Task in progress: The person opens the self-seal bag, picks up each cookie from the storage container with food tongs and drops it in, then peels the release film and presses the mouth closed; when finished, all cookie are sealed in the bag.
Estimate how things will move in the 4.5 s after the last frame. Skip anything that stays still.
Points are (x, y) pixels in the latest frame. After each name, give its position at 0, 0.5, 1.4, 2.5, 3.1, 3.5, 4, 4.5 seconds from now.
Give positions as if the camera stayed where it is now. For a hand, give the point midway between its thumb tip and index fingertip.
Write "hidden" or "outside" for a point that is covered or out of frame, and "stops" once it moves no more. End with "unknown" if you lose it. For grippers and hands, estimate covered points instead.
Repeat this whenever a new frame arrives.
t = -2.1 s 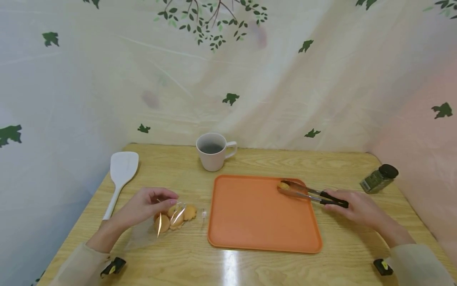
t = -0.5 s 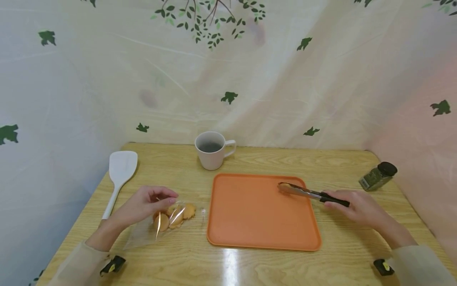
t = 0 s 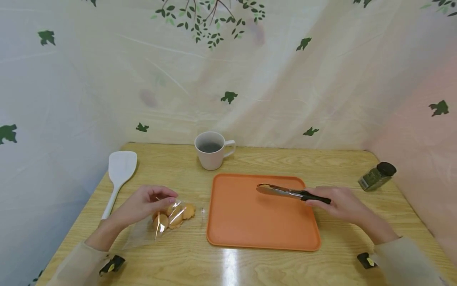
metal tongs with black handles: (295, 194) (258, 201) (218, 201) (217, 199) (193, 203) (191, 204) (209, 197) (232, 191)
small round golden cookie: (264, 188) (227, 199) (191, 205) (191, 203) (167, 208) hidden hidden hidden
left hand: (176, 199) (176, 200) (175, 200) (177, 193) (179, 191) (178, 191) (175, 189) (173, 190)
right hand: (306, 198) (270, 202) (229, 202) (229, 202) (205, 202) (205, 203) (225, 201) (245, 192)

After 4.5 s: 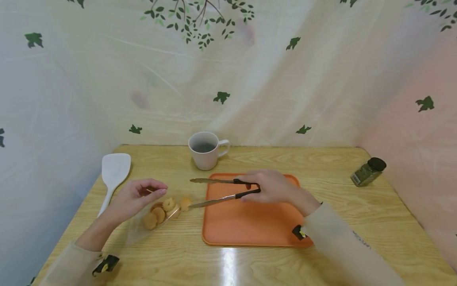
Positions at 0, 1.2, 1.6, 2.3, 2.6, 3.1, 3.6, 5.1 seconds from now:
metal tongs with black handles: (226, 191) (329, 189) (337, 193) (338, 196) (337, 197) (335, 200) stops
right hand: (238, 191) (336, 195) (344, 199) (344, 199) (341, 201) (340, 202) (340, 202) (314, 192)

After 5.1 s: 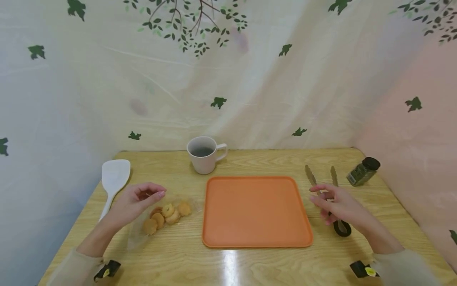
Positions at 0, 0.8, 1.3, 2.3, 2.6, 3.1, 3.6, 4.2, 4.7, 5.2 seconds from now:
clear self-seal bag of cookies: (163, 218) (201, 211) (227, 218) (224, 220) (224, 219) (231, 211) (237, 213) stops
left hand: (164, 194) (193, 183) (227, 196) (215, 190) (216, 195) (209, 186) (215, 193) (217, 201) (225, 201) (228, 198)
right hand: (311, 193) (235, 200) (235, 201) (230, 199) (235, 197) (255, 190) (267, 194) (273, 187) (256, 187) (231, 192)

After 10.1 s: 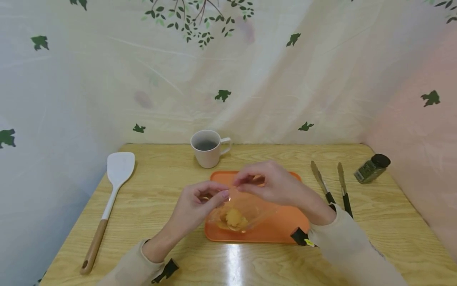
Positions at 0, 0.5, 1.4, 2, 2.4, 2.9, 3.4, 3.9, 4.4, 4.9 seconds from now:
right hand: (237, 190) (234, 189) (232, 185) (234, 183) (234, 186) (233, 187) (236, 183) (241, 181) (230, 182) (228, 189)

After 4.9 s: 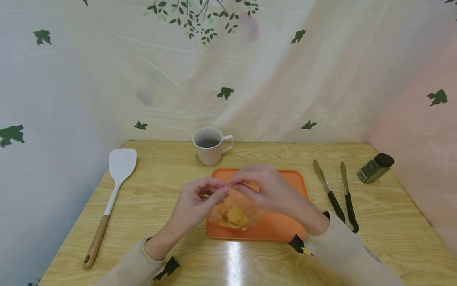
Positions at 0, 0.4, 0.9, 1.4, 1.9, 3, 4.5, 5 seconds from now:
right hand: (231, 189) (231, 193) (233, 195) (238, 192) (236, 188) (238, 189) (246, 188) (246, 186)

